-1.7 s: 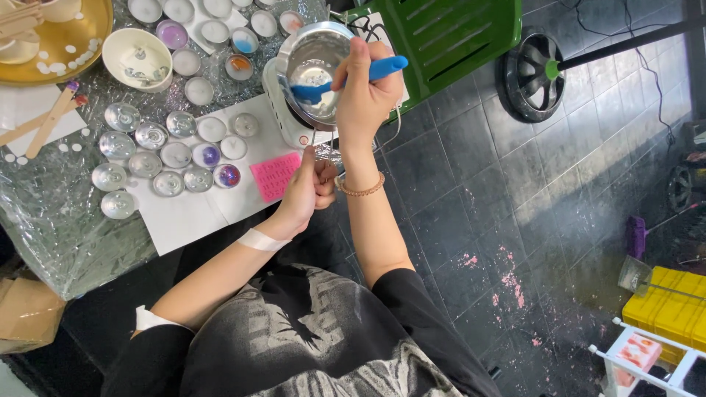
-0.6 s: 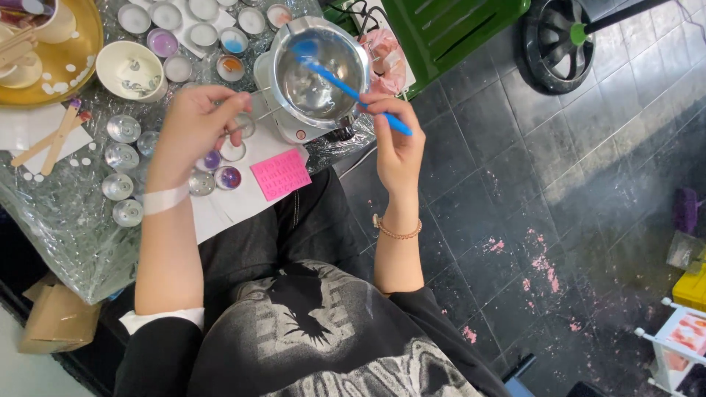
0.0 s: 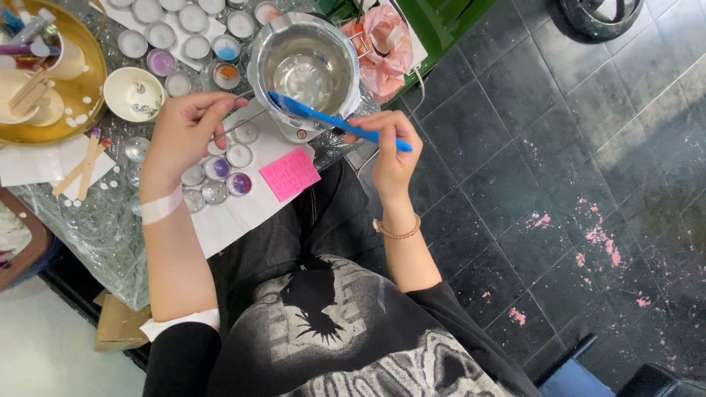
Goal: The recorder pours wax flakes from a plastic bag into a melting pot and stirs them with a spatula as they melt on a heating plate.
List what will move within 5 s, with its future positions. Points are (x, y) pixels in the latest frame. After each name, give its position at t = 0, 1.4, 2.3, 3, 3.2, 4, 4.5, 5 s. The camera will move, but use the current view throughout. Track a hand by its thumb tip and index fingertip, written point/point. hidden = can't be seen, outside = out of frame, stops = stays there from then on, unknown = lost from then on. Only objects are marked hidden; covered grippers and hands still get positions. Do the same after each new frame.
blue silicone spatula: (339, 122) (337, 100) (338, 113) (328, 125) (339, 129) (341, 107) (370, 104) (366, 111)
left hand: (230, 104)/(242, 104) (237, 114)/(246, 121) (240, 117)/(247, 125) (243, 113)/(250, 122) (242, 114)/(250, 122) (244, 115)/(252, 121) (245, 117)/(253, 123) (252, 127)/(259, 137)
right hand: (387, 127)/(367, 126) (394, 95)/(366, 109) (352, 109)/(346, 121) (387, 135)/(340, 146) (403, 128)/(354, 147) (422, 97)/(367, 120) (421, 96)/(387, 116) (385, 88)/(374, 107)

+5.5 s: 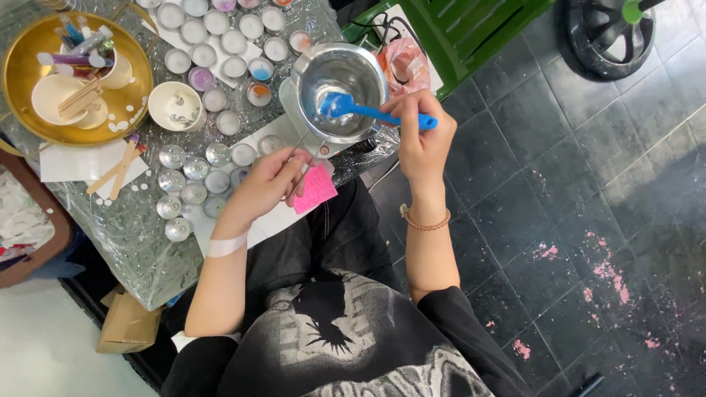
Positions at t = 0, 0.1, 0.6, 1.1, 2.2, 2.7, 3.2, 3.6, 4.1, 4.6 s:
steel melting pot: (340, 93) (339, 92) (340, 86) (342, 85) (341, 74) (338, 78) (336, 79) (336, 77) (334, 78) (327, 83)
blue silicone spatula: (377, 114) (392, 122) (367, 114) (341, 140) (341, 103) (356, 107) (346, 105) (335, 107) (335, 109) (351, 64)
left hand: (300, 158)/(310, 165) (310, 164)/(320, 169) (364, 165)/(372, 175) (400, 156)/(404, 160) (404, 139)/(405, 147) (388, 134)/(401, 153) (390, 138)/(399, 156) (392, 143)/(396, 157) (382, 140)/(394, 159) (365, 148)/(375, 170)
right hand: (413, 98)/(402, 117) (419, 99)/(407, 119) (402, 99)/(392, 115) (339, 161)/(346, 158) (355, 123)/(355, 126) (366, 134)/(360, 128) (355, 139)/(345, 133) (348, 142)/(338, 134) (353, 140)/(340, 131) (371, 77)/(371, 65)

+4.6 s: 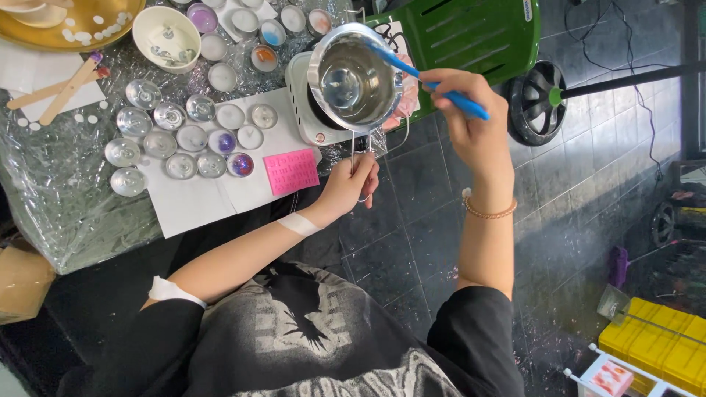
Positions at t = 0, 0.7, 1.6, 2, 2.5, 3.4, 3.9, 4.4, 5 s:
steel melting pot: (355, 78) (359, 72) (364, 80) (357, 80) (372, 86) (370, 82) stops
blue silicone spatula: (421, 76) (415, 81) (410, 110) (389, 101) (410, 129) (410, 129) (405, 123) (393, 116) (409, 112)
left hand: (372, 154)/(373, 178) (372, 152)/(375, 176) (368, 158)/(370, 185) (361, 158)/(364, 183) (363, 168)/(371, 182) (363, 164)/(367, 181) (363, 160)/(355, 183) stops
right hand: (435, 96)/(443, 86) (424, 87)/(425, 77) (433, 90)/(432, 94) (434, 102)/(434, 100) (444, 125)/(441, 128) (443, 115)/(433, 121) (433, 115)/(423, 122) (423, 114)/(412, 121) (431, 113)/(431, 116)

